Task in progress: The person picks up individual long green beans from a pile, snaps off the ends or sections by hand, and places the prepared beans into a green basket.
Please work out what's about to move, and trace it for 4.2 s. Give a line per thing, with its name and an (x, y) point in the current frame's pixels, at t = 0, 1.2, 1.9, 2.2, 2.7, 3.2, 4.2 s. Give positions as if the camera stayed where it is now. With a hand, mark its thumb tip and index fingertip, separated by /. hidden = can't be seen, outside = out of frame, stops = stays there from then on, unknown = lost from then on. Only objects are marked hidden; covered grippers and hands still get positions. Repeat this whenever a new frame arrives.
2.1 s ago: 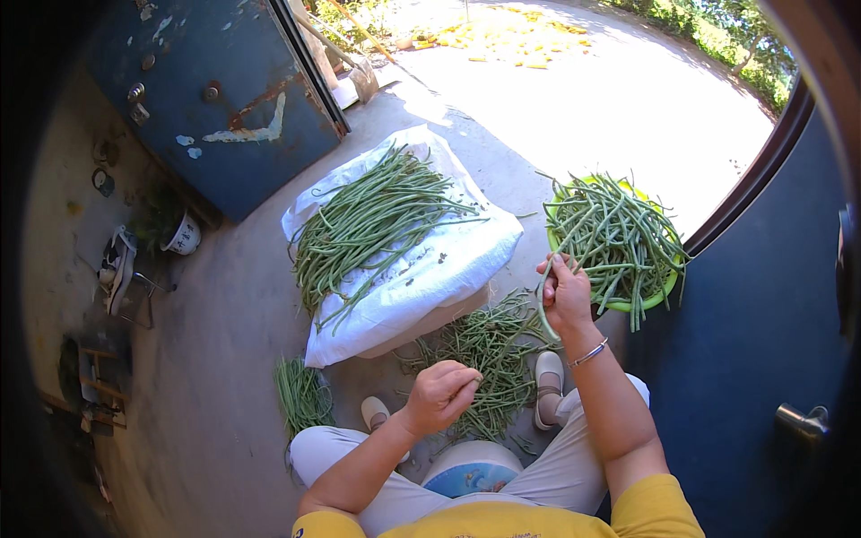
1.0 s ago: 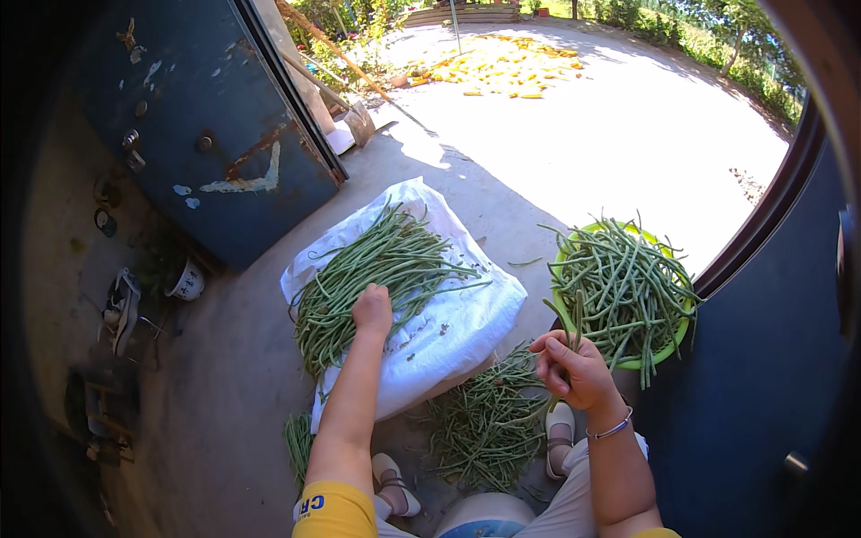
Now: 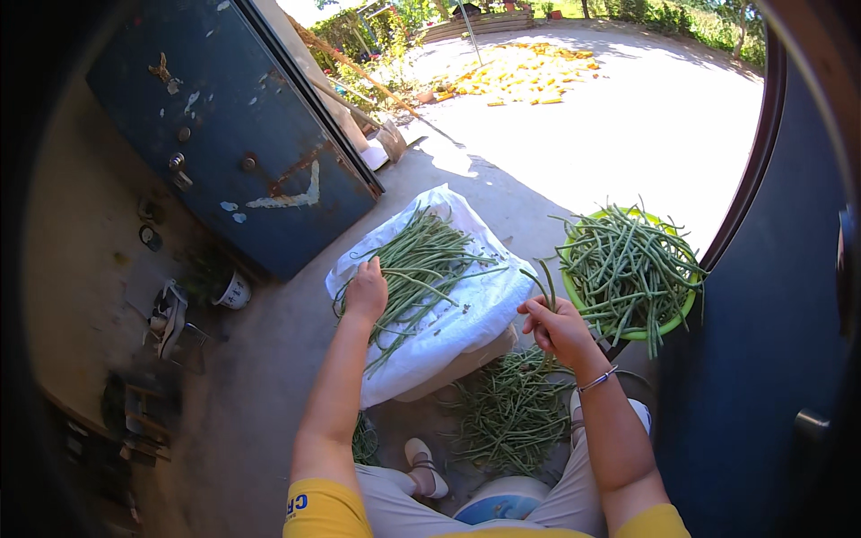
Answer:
bunch of long green beans: (550, 303) (511, 339) (504, 348) (500, 358) (493, 381) (487, 385) (545, 317)
long green bean: (404, 277) (472, 371) (481, 369) (477, 377) (476, 402) (465, 402) (498, 364)
left hand: (377, 275)/(375, 260) (466, 380)/(472, 379) (486, 399)/(491, 402) (448, 373)/(455, 370) (404, 358)/(413, 364) (429, 377)/(431, 381) (471, 419)/(483, 420)
right hand: (532, 302)/(524, 312) (488, 340)/(480, 347) (483, 356)/(477, 356) (479, 372)/(476, 377) (476, 399)/(475, 410) (470, 402)/(468, 414) (535, 304)/(534, 307)

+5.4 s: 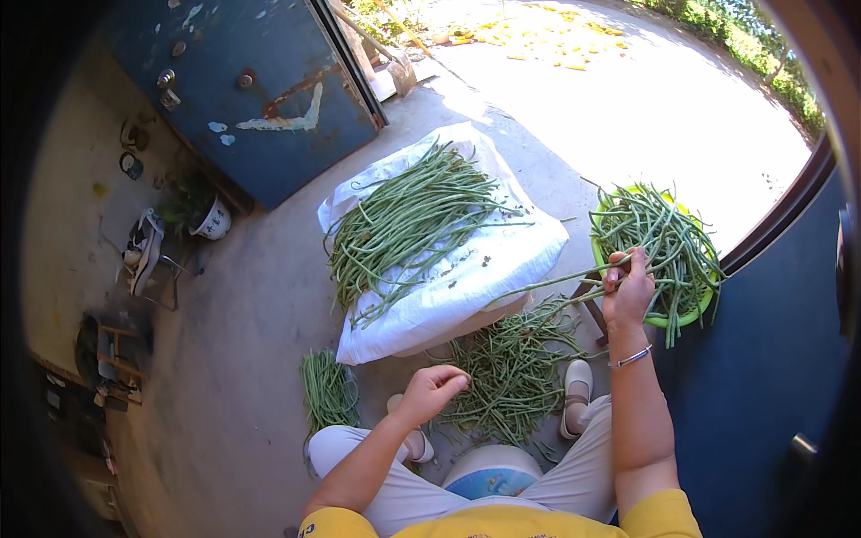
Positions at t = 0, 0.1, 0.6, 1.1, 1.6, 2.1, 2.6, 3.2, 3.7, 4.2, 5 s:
bunch of long green beans: (612, 269) (603, 273) (582, 284) (561, 285) (539, 312) (521, 317) (522, 317) (529, 323) (501, 345) (500, 341) (519, 320)
long green bean: hidden hidden hidden (461, 308) (503, 345) (483, 341) (502, 351) (485, 359) (473, 358) (435, 345) (478, 367)
left hand: (457, 380)/(459, 379) (453, 355)/(443, 353) (426, 242)/(419, 242) (458, 317)/(459, 314) (498, 356)/(505, 354) (481, 348)/(484, 350) (508, 374)/(510, 368) (443, 326)/(452, 331) (461, 341)/(463, 351) (431, 335)/(439, 348) (471, 355)/(487, 366)
right hand: (638, 250)/(627, 253) (618, 250)/(607, 252) (592, 250)/(580, 256) (546, 278)/(529, 279) (516, 319)/(510, 328) (497, 327)/(496, 330) (504, 325)/(497, 338) (508, 331)/(501, 340) (483, 367)/(486, 370) (491, 352)/(496, 348) (497, 329)/(499, 339)

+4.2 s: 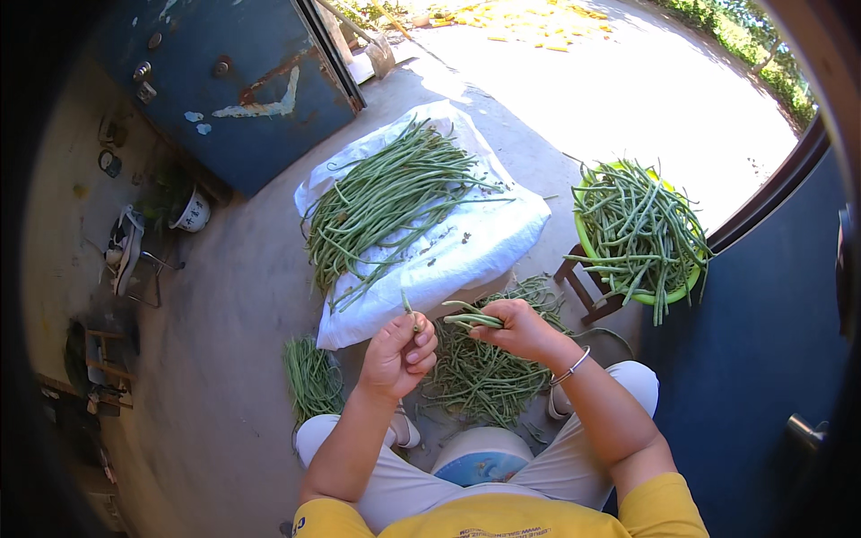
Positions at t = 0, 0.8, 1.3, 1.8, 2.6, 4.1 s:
bunch of long green beans: (482, 320) (501, 298) (509, 294) (509, 293) (502, 306) (547, 271)
long green bean: (414, 325) (460, 348) (467, 348) (461, 350) (457, 335) (484, 318)
left hand: (410, 316)/(418, 329) (452, 335)/(470, 347) (470, 359)/(476, 353) (445, 329)/(463, 349) (454, 333)/(466, 343) (453, 353)/(469, 356)
right hand: (473, 331)/(478, 328) (478, 308)/(481, 318) (485, 302)/(491, 313) (487, 301)/(488, 313) (477, 313)/(474, 322) (525, 264)/(525, 277)

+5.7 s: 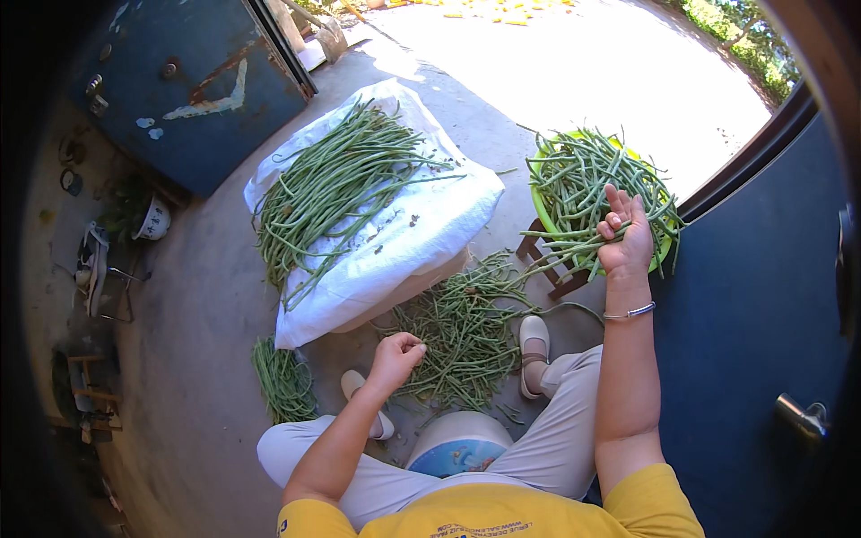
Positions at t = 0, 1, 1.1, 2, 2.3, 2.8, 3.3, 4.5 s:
few long green beans: hidden hidden hidden (496, 344) (487, 387) (572, 345) (618, 233) hidden
left hand: (424, 347)/(422, 348) (401, 357)/(399, 343) (398, 355)/(396, 342) (460, 374)/(463, 376) (449, 414)/(447, 408) (414, 390)/(420, 385) (406, 363)/(410, 360) (151, 359)/(158, 356)
right hand: (641, 195)/(621, 191) (499, 276)/(503, 279) (492, 268)/(495, 272) (483, 352)/(477, 349) (482, 389)/(474, 378) (555, 335)/(551, 333) (631, 217)/(615, 223) (378, 264)/(381, 255)

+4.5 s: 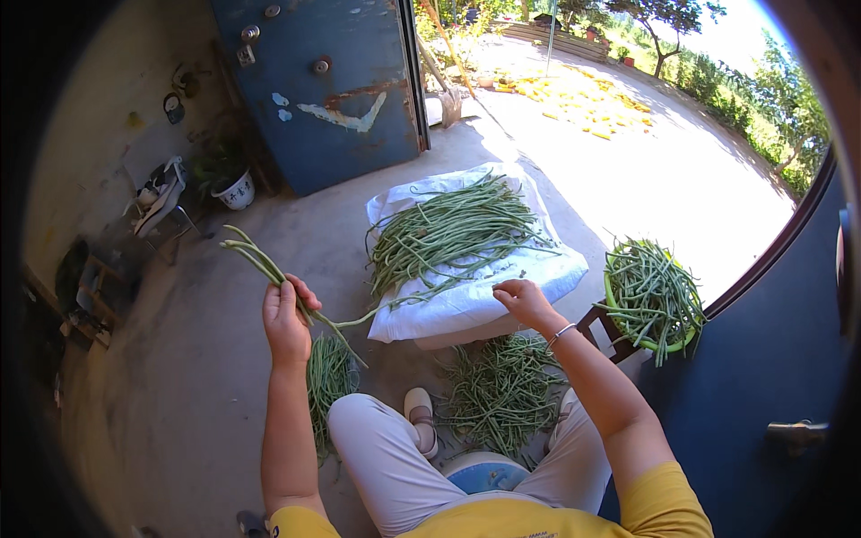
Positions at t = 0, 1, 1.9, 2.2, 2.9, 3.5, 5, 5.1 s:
bunch of long green beans: (285, 285) (479, 303) (483, 308) (484, 308) (475, 305) (442, 285) (449, 293) (453, 295)
left hand: (287, 281)/(298, 282) (488, 307)/(490, 300) (495, 313)/(500, 317) (494, 315)/(500, 322) (485, 312)/(490, 319) (441, 279)/(448, 280) (448, 277)/(458, 277) (454, 280)/(466, 280)
right hand: (498, 293)/(497, 289) (524, 308)/(524, 304) (540, 280)/(527, 279) (532, 283)/(524, 279) (583, 260)/(577, 267) (502, 317)/(488, 334) (484, 331)/(479, 340) (482, 334)/(478, 343)

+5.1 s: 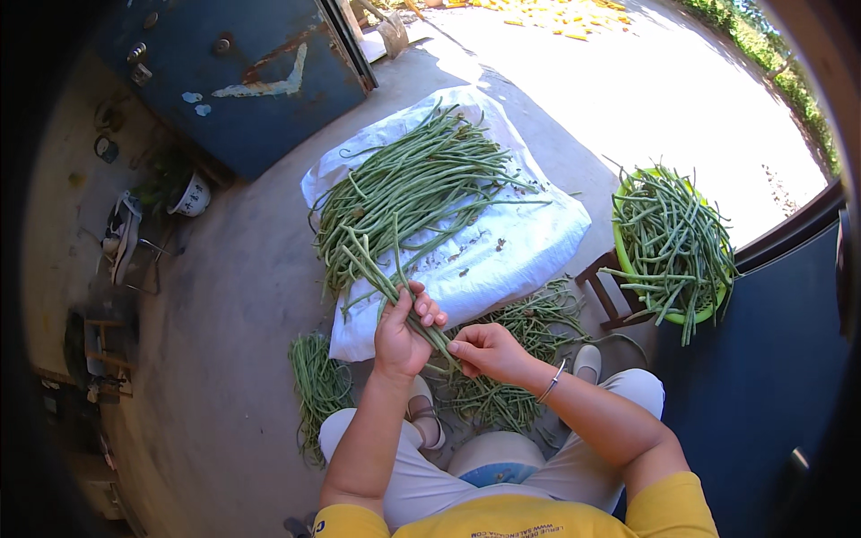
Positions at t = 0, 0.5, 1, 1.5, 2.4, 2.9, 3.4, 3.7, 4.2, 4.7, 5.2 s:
bunch of long green beans: (404, 307) (370, 299) (365, 297) (369, 297) (449, 283) (473, 311) (464, 316) (450, 314) (439, 320) (402, 312) (351, 307)
left hand: (399, 288)/(414, 285) (340, 272)/(348, 266) (340, 274)/(350, 268) (356, 268)/(371, 275) (463, 282)/(470, 278) (490, 317)/(496, 319) (474, 322)/(480, 330) (462, 318)/(468, 329) (446, 304)/(455, 317) (391, 280)/(403, 285) (326, 277)/(336, 279)
right hand: (452, 348)/(451, 358) (456, 366)/(438, 347) (463, 346)/(461, 356) (483, 219)/(481, 213) (521, 315)/(522, 328) (540, 268)/(527, 275) (544, 277)/(538, 276) (543, 319)/(542, 312) (571, 249)/(576, 252) (469, 369)/(470, 384) (499, 281)/(499, 290)

